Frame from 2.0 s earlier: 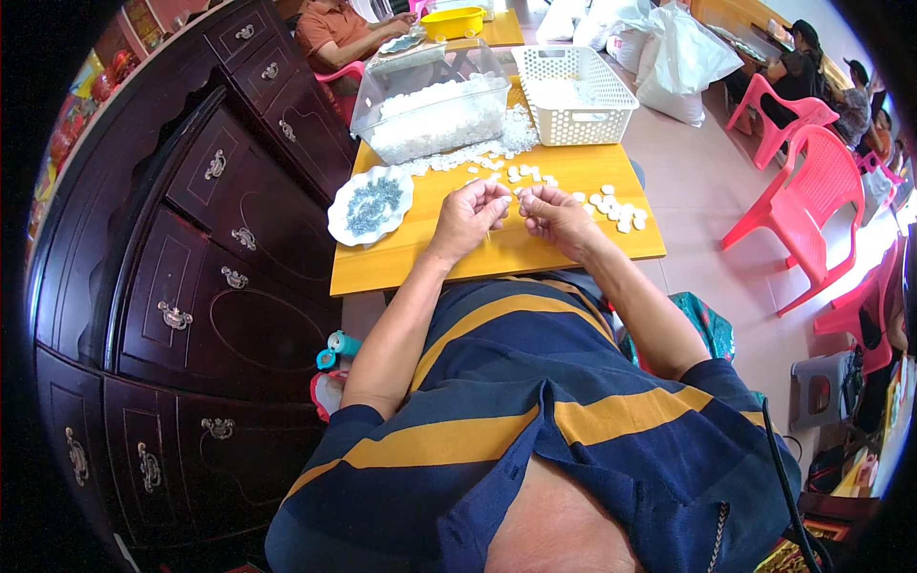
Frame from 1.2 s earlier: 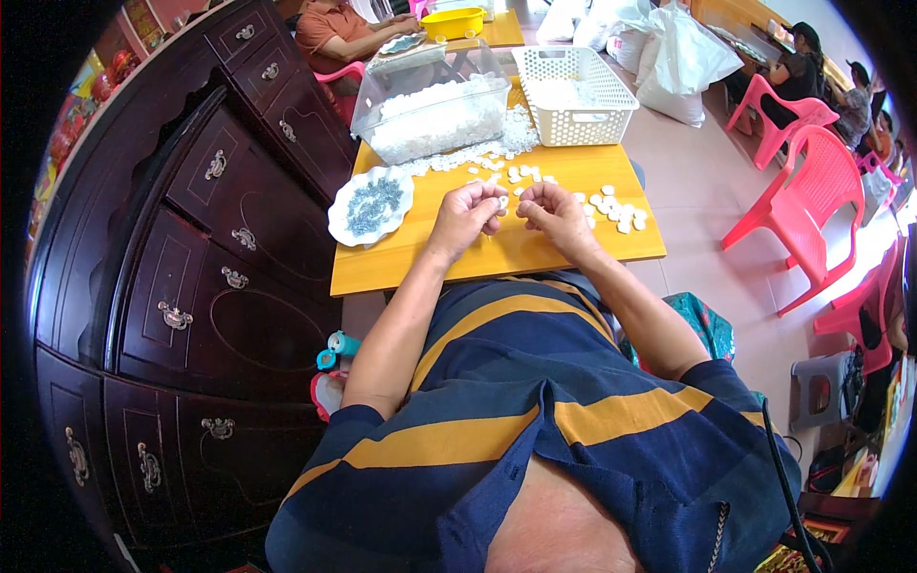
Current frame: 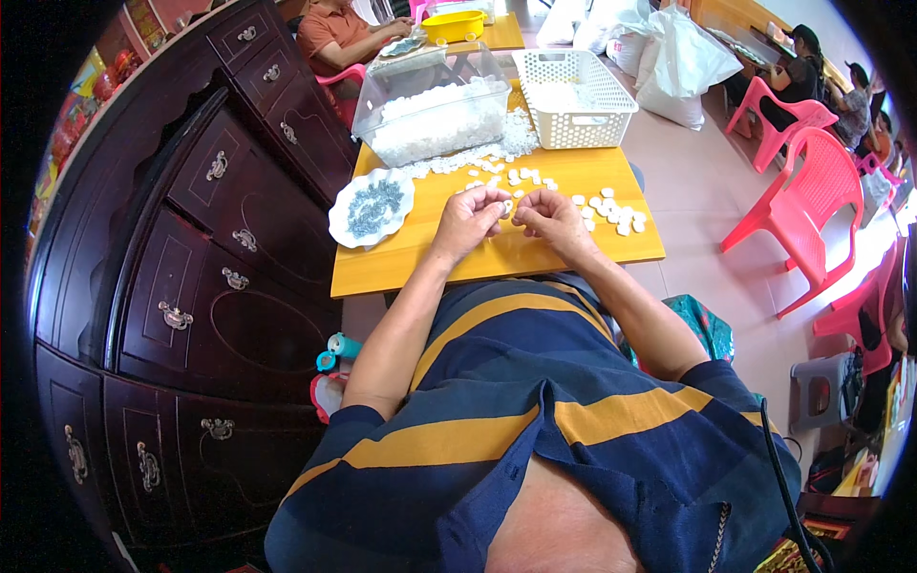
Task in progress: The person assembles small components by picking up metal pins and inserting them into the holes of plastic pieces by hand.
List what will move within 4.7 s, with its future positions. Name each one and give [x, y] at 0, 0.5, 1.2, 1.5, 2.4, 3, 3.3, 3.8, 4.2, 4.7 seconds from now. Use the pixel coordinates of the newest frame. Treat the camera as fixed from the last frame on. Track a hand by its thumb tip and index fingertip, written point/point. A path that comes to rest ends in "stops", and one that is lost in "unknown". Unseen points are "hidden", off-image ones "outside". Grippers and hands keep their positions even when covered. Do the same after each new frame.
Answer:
left hand: [503, 205]/[509, 200] [507, 208]/[512, 204] [509, 211]/[514, 207] [509, 210]/[514, 206] [521, 222]/[518, 203] [522, 221]/[520, 200] [519, 215]/[510, 198] [514, 211]/[513, 223] stops

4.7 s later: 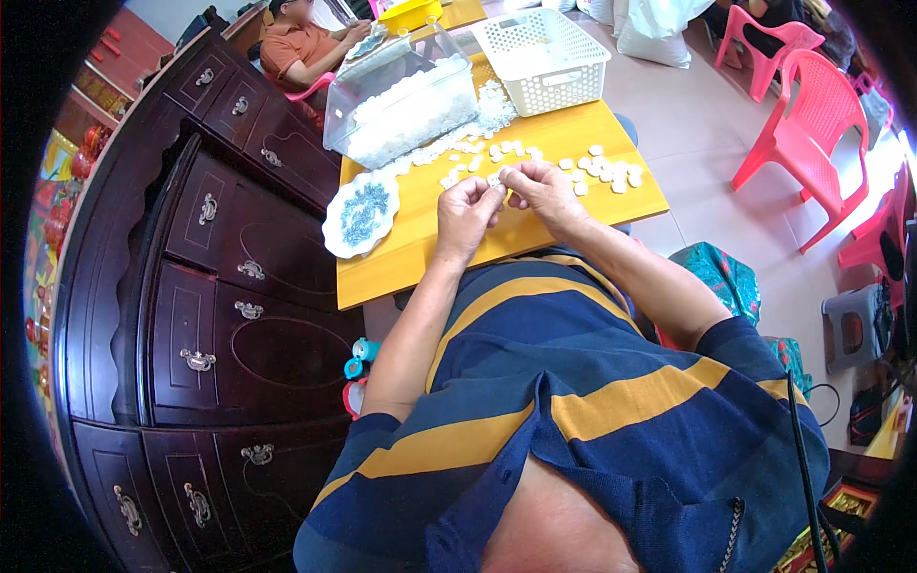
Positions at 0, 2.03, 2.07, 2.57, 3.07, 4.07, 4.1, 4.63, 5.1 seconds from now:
small white plastic piece: [496, 179] [553, 212] [553, 212] [553, 212] [553, 212] hidden hidden hidden hidden
left hand: [500, 188]/[497, 200] [483, 195]/[479, 187] [482, 194]/[478, 187] [506, 179]/[504, 178] [430, 195]/[430, 191] [377, 218]/[375, 219] stops
right hand: [503, 175]/[503, 189] [540, 171]/[545, 178] [544, 172]/[550, 178] [580, 186]/[582, 182] [584, 167]/[588, 167] [540, 196]/[543, 197] [539, 197]/[542, 196] [531, 201]/[534, 201] [532, 202]/[536, 200]

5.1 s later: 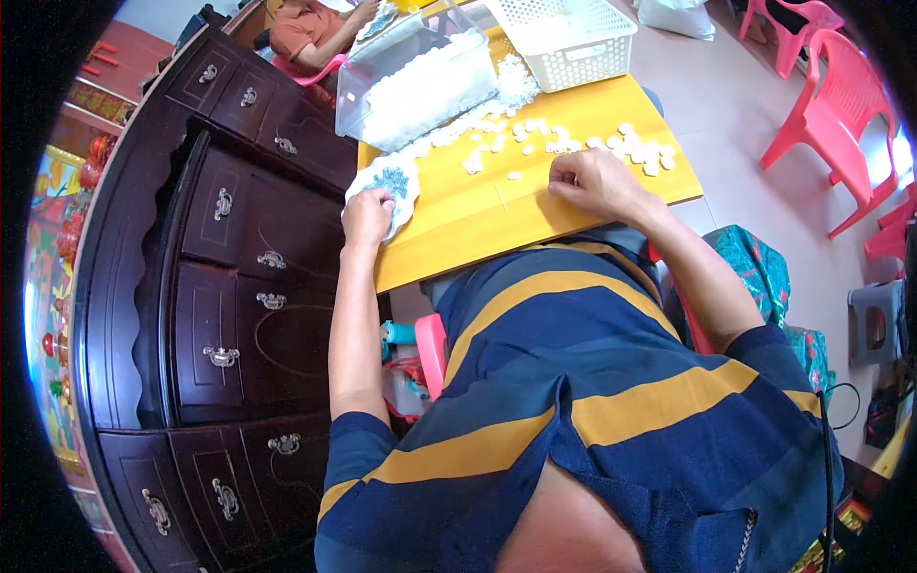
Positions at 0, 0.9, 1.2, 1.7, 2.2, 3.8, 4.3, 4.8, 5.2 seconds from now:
left hand: [390, 202]/[389, 199] [405, 172]/[402, 172] [480, 151]/[477, 150] [495, 147]/[492, 146] [485, 141]/[483, 146] [481, 177]/[481, 180] stops

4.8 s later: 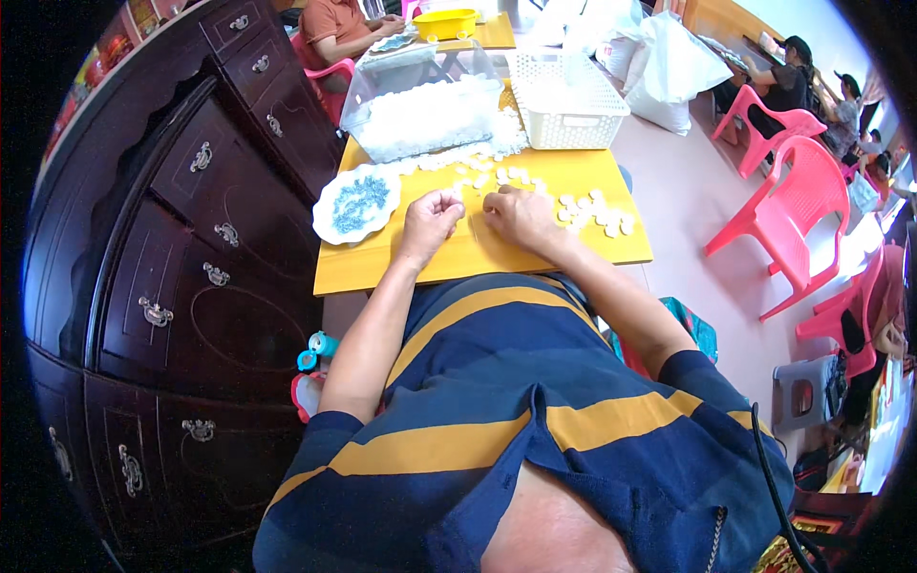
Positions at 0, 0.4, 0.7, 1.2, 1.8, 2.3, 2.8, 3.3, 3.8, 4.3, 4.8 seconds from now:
left hand: [461, 208]/[460, 210] [461, 206]/[459, 208] [472, 205]/[471, 207] [498, 220]/[499, 223] [499, 226]/[499, 223] [499, 227]/[499, 222] [500, 231]/[503, 224] [496, 231]/[498, 224] [495, 236]/[498, 229] [495, 236]/[498, 228] [487, 230]/[493, 214]
right hand: [490, 214]/[494, 211] [488, 204]/[495, 202] [505, 220]/[508, 220] [507, 237]/[506, 236] [508, 234]/[511, 224] stops

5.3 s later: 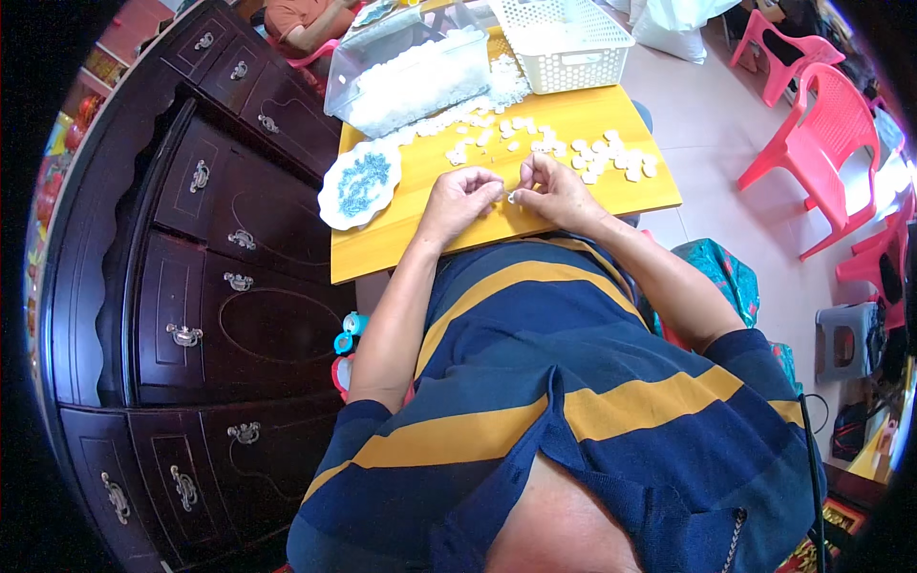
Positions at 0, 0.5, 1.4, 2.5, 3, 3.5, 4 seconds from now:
small white plastic piece: [513, 196] [513, 197] [511, 196] [506, 196] [529, 162] stops
left hand: [497, 187]/[500, 186] [506, 190]/[506, 195] [450, 148]/[449, 150] [454, 142]/[452, 140] [526, 183]/[535, 181] [555, 207]/[558, 204] [552, 205]/[549, 201]
right hand: [515, 196]/[523, 185] [515, 196]/[524, 185] [512, 196]/[524, 185] [512, 194]/[520, 184] [529, 164]/[538, 159] [539, 157]/[545, 152] [534, 156]/[545, 152]

